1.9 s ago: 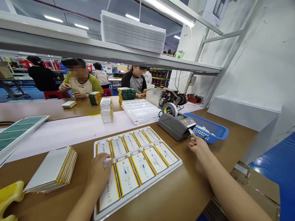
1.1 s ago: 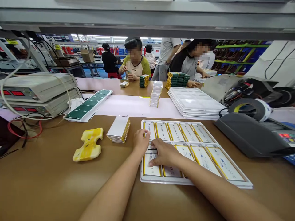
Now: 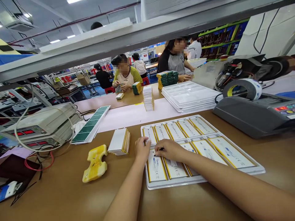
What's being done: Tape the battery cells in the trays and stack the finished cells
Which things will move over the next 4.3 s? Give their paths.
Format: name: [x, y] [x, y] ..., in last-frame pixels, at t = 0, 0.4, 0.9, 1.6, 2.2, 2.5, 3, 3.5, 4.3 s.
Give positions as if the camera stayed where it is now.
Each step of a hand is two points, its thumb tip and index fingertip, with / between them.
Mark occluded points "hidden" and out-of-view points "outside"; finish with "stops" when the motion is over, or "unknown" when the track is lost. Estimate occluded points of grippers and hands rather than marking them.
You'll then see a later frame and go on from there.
small black pick tool: [160, 150] [160, 151] [161, 152] [161, 151] [173, 142] [174, 143] [174, 145] [178, 143] [194, 138]
white tape backing strips: hidden hidden hidden hidden [171, 158] [174, 156] [175, 157] [185, 160] [194, 149]
right hand: [156, 153]/[156, 154] [158, 154]/[159, 155] [158, 156]/[159, 157] [158, 156]/[160, 156] [169, 154]/[170, 151] [174, 154]/[174, 151] [174, 155]/[173, 153] [180, 157]/[177, 152] [192, 145]/[193, 144]

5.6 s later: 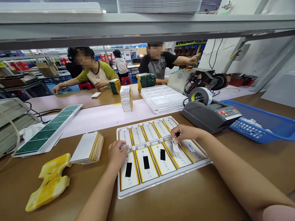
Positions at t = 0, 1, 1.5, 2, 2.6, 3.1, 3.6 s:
small black pick tool: [177, 135] [179, 140] [193, 131] [193, 134] [192, 131] [192, 134] hidden
white tape backing strips: [176, 147] [176, 149] [190, 141] [191, 144] [189, 142] [191, 144] hidden
right hand: [174, 145]/[174, 143] [175, 148]/[176, 146] [189, 139]/[190, 137] [190, 142]/[190, 141] [188, 139]/[189, 137] [192, 144]/[192, 141] unknown

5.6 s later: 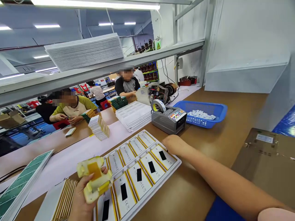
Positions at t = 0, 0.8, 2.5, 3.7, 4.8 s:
yellow plastic jig: hidden [89, 191] [82, 211] [85, 201] [40, 202]
battery cell with black tape: [163, 156] [112, 162] hidden hidden hidden
battery cell with black tape: [152, 167] [152, 167] [152, 167] [152, 167] [143, 162]
white yellow-edged battery cell: [146, 139] [146, 139] [103, 177] [105, 175] hidden
right hand: [168, 147]/[167, 149] [117, 158]/[120, 161] unknown

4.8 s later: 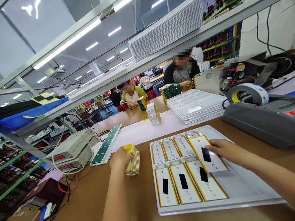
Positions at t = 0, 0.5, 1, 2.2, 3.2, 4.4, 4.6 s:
yellow plastic jig: [128, 150] [127, 150] [160, 167] [158, 175] [159, 172] [156, 173] [155, 176]
battery cell with black tape: [207, 154] [194, 155] [180, 155] [149, 168] [151, 165] hidden hidden
white yellow-edged battery cell: [194, 137] [194, 137] [194, 137] [194, 137] [197, 141] [155, 164] [155, 164]
left hand: [132, 156]/[125, 148] [131, 155]/[125, 151] [148, 158]/[162, 155] [141, 159]/[155, 156] [143, 156]/[155, 152] [154, 163]/[157, 152] [151, 166]/[156, 154]

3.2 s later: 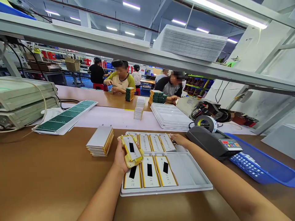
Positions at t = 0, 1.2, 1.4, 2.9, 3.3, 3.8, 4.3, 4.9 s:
yellow plastic jig: [132, 158] [129, 158] [129, 159] [103, 132] [101, 126] [136, 151] [131, 157] [128, 155]
battery cell with black tape: [131, 147] hidden hidden hidden hidden [98, 134] stops
battery cell with black tape: [165, 171] [165, 171] [165, 171] [176, 155] [175, 153] [164, 145] [132, 147] [129, 145]
white yellow-edged battery cell: [167, 142] [132, 149] [133, 149] hidden hidden hidden hidden hidden
left hand: [121, 138]/[134, 139] [132, 147]/[136, 139] [130, 149]/[136, 140] [109, 135]/[104, 125] [108, 125]/[101, 116] [130, 138]/[141, 140] [120, 138]/[134, 137] [119, 136]/[131, 137]
right hand: [170, 135]/[170, 141] [176, 161]/[177, 164] [177, 161]/[178, 164] [179, 151]/[181, 156] [177, 150]/[179, 153] [166, 141]/[169, 146] [146, 140]/[149, 142] [164, 140]/[162, 140]

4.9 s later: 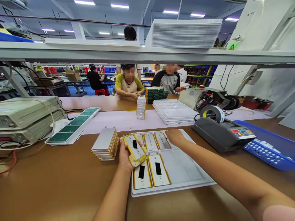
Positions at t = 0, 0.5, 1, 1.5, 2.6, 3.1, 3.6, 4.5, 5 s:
yellow plastic jig: [136, 157] [137, 158] [137, 162] [134, 158] [107, 128] [105, 134] [137, 144] [132, 154] [134, 155]
battery cell with black tape: [135, 147] [135, 148] hidden hidden hidden hidden [103, 137] stops
battery cell with black tape: [159, 169] [159, 169] [159, 169] [159, 169] [170, 151] [171, 149] [170, 149] [133, 146] [133, 146]
white yellow-edged battery cell: [162, 141] [158, 133] [136, 148] [136, 148] hidden hidden hidden hidden hidden
small black pick tool: hidden hidden [151, 146] [167, 165] hidden hidden hidden hidden hidden
left hand: [123, 139]/[135, 138] [124, 140]/[137, 140] [120, 141]/[138, 139] [135, 147]/[138, 139] [113, 129]/[108, 117] [115, 131]/[109, 125] [137, 138]/[136, 134] [122, 140]/[134, 138] [123, 140]/[134, 139]
right hand: [170, 137]/[168, 137] [159, 133]/[161, 136] [154, 142]/[157, 146] [169, 161]/[170, 164] [172, 146]/[171, 149] [173, 143]/[173, 147] [171, 144]/[173, 147] [157, 133]/[159, 133] [152, 135]/[154, 141]

